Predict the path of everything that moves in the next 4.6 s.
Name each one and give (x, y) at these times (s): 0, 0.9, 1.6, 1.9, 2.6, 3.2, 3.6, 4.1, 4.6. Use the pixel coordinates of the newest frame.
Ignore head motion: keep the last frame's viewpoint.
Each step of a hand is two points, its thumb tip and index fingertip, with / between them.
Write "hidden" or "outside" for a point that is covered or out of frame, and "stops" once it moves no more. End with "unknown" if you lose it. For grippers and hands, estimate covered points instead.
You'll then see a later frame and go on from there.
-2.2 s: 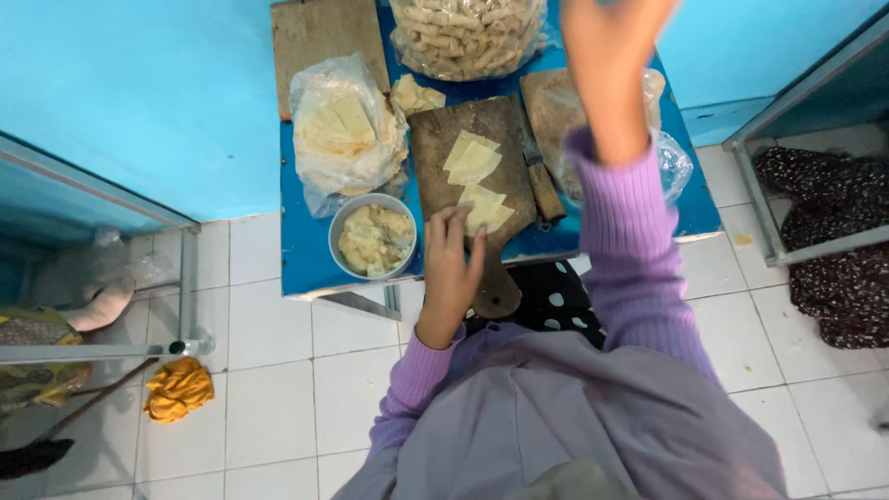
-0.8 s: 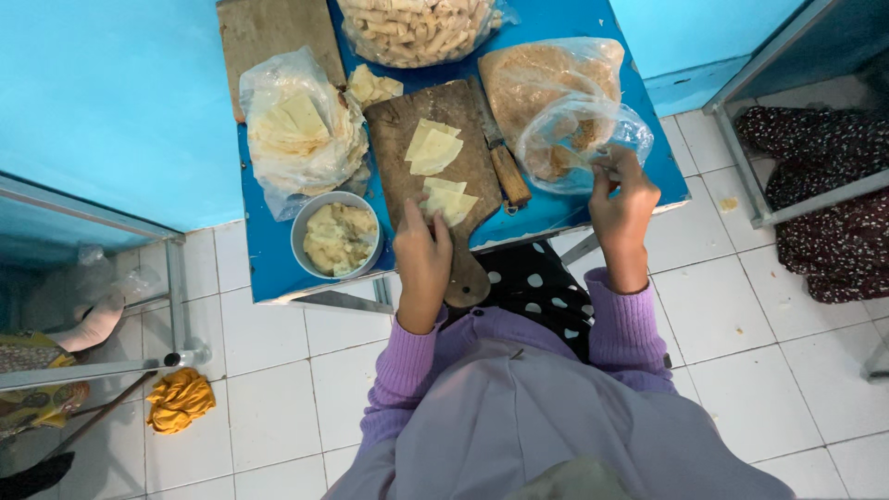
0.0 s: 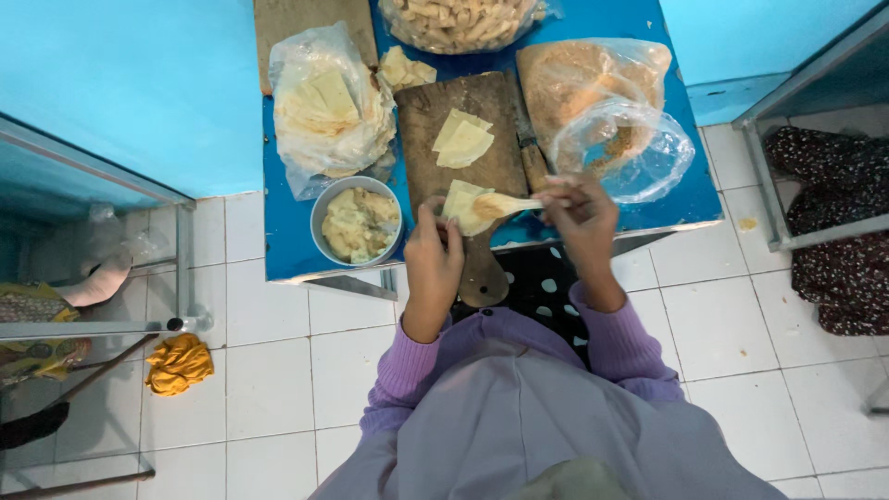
small cream plastic spoon: (506, 204) (497, 195) (621, 165) stops
left hand: (454, 221)/(444, 200) (451, 220)/(443, 200) (463, 224)/(462, 209) (471, 226)/(473, 214) (470, 231)/(470, 218) (470, 230)/(468, 218) (464, 220)/(464, 212) (463, 222)/(462, 216) (458, 213)/(457, 207)
right hand: (546, 196)/(556, 177) (540, 196)/(551, 180) (535, 205)/(543, 184) (497, 218)/(508, 173) (491, 233)/(484, 200) (485, 230)/(479, 188) (482, 213)/(470, 184) (476, 215)/(460, 174) (471, 202)/(453, 165)

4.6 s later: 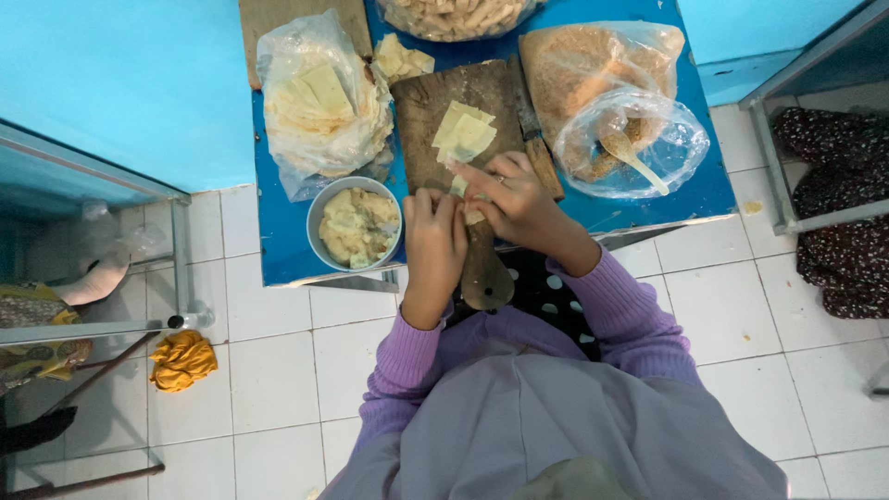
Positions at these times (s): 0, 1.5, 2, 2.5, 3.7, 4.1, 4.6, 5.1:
small cream plastic spoon: (631, 157) hidden hidden (619, 147) (489, 204) (490, 205) (625, 155) (630, 162)
pale yellow pastry wrapper: (467, 201) outside hidden hidden hidden hidden hidden hidden
left hand: (458, 210)/(457, 204) (464, 211)/(449, 187) (461, 214)/(447, 203) (456, 208)/(450, 185) (449, 218)/(419, 182) (433, 226)/(414, 189) (464, 223)/(455, 196) (468, 229)/(469, 217)
right hand: (472, 198)/(452, 161) outside (626, 116)/(649, 93) (643, 154)/(660, 130) (517, 205)/(521, 191) (529, 206)/(537, 201) (627, 170)/(650, 144) (493, 214)/(494, 177)

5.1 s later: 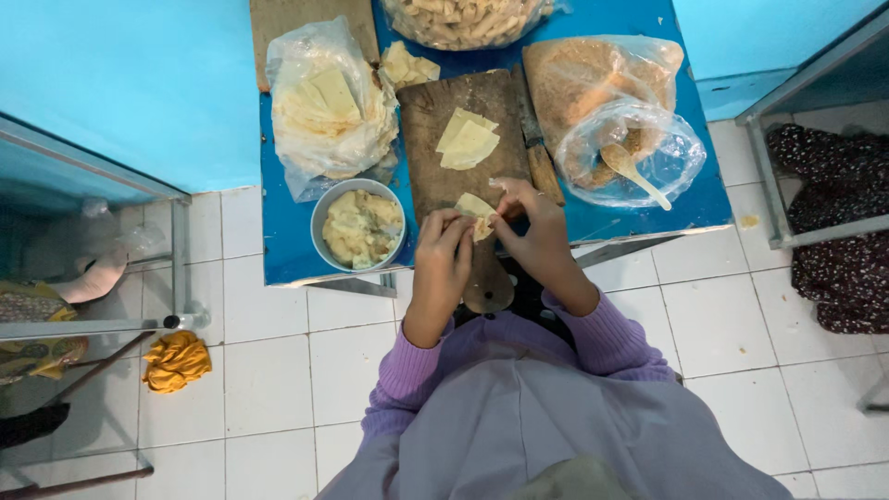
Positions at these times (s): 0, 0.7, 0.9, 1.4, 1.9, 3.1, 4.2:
left hand: (468, 233)/(470, 221) (470, 231)/(467, 219) (469, 232)/(469, 223) (469, 234)/(466, 220) (464, 223)/(463, 216) (455, 216)/(453, 206) (460, 167)/(445, 157)
right hand: (493, 219)/(495, 183) (480, 232)/(481, 200) (488, 240)/(486, 202) (484, 236)/(480, 191) (481, 217)/(471, 191) (470, 205)/(456, 183) (632, 4)/outside

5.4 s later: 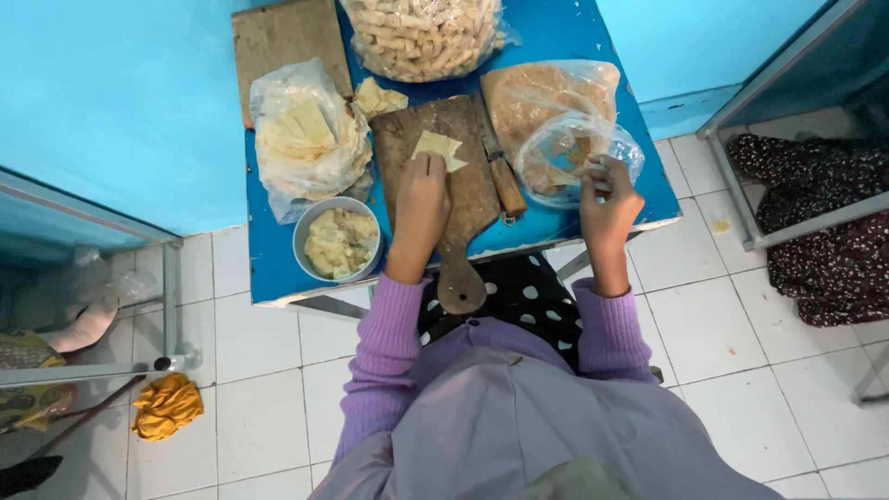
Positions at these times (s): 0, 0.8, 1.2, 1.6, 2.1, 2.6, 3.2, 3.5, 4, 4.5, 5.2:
small cream plastic spoon: (572, 174) (491, 199) (468, 203) (606, 159) (569, 176) (539, 188) (477, 195) (499, 187) (581, 170) stops
pale yellow pastry wrapper: (442, 156) (458, 203) stops
left hand: (440, 179)/(443, 164) (440, 214)/(430, 208) (431, 206)/(419, 188) (437, 205)/(423, 188) (438, 207)/(425, 187) (436, 208)/(421, 183) (438, 210)/(422, 183) (437, 208)/(423, 182) (448, 211)/(449, 189) (452, 218)/(455, 209) (459, 218)/(457, 206)
right hand: (585, 168)/(596, 147) (521, 194)/(528, 179) (505, 211)/(501, 206) (632, 172)/(643, 158) (586, 168)/(600, 147) (576, 189)/(590, 168) (515, 200)/(520, 195) (538, 189)/(549, 173) (565, 189)/(576, 167) (488, 203)/(489, 172) (472, 207)/(482, 161)

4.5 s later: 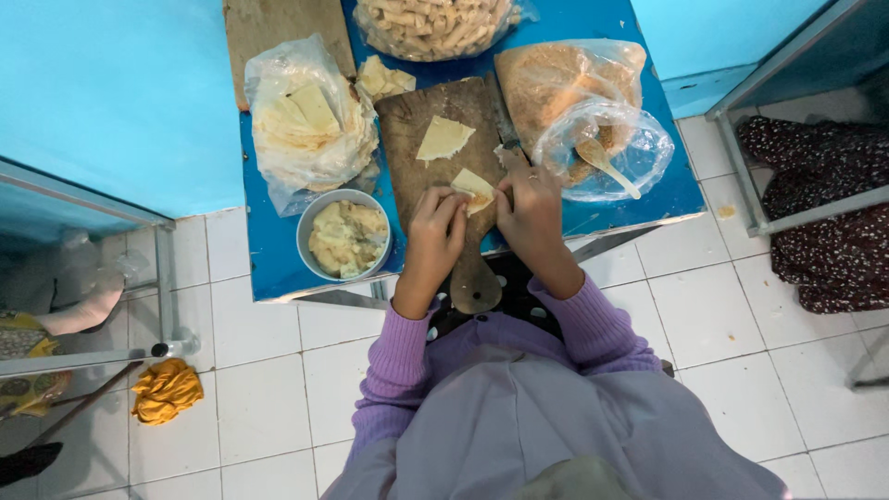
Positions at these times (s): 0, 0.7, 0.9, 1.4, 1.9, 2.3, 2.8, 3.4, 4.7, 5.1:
pale yellow pastry wrapper: (472, 192) (470, 189) (467, 189) (466, 188) (466, 184) (466, 183) (466, 186) (466, 185) (460, 160) (480, 155)
left hand: (461, 208)/(465, 199) (468, 209)/(466, 196) (469, 208)/(463, 187) (468, 217)/(462, 204) (463, 211)/(465, 198) (457, 199)/(458, 191) (462, 207)/(458, 198) (455, 188)/(455, 185) (446, 166)/(439, 140) (475, 168)/(459, 133)
right hand: (498, 192)/(500, 160) (482, 196)/(494, 149) (479, 201)/(488, 159) (485, 210)/(476, 181) (482, 210)/(476, 180) (474, 192)/(465, 155) (474, 200)/(466, 162) (475, 185)/(459, 144) (469, 165)/(460, 114) (493, 158)/(511, 95)

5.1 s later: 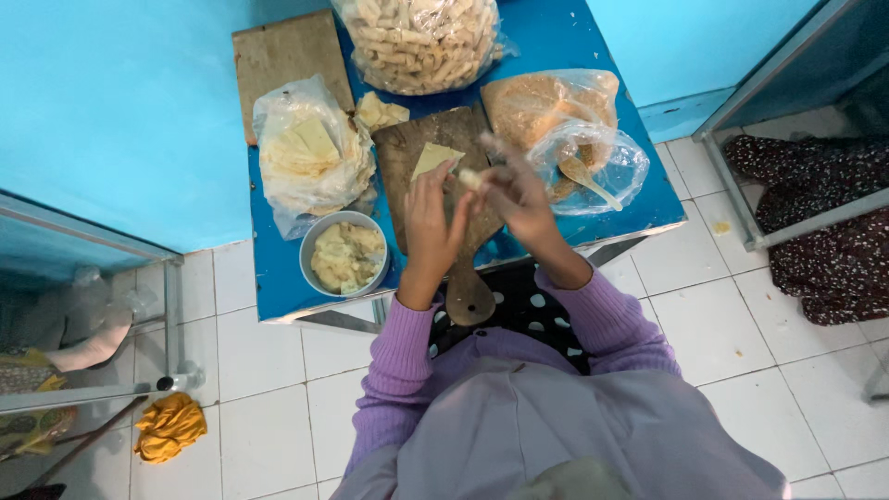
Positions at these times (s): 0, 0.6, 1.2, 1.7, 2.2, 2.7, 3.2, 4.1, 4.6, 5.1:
small cream plastic spoon: (585, 178) (585, 177) (585, 176) (593, 171) (569, 182) (589, 181) (468, 217) (576, 179) (584, 187) (584, 187)
pale yellow pastry wrapper: (435, 160) (442, 160) (447, 157) (466, 184) (452, 222) (447, 223) (450, 224) (455, 222) (451, 222) (446, 218)
left hand: (466, 192)/(450, 160) (435, 167)/(413, 145) (434, 147)/(423, 124) (456, 184)/(452, 151) (438, 230)/(417, 196) (432, 235)/(405, 197) (431, 233)/(406, 199) (440, 235)/(442, 223) stops

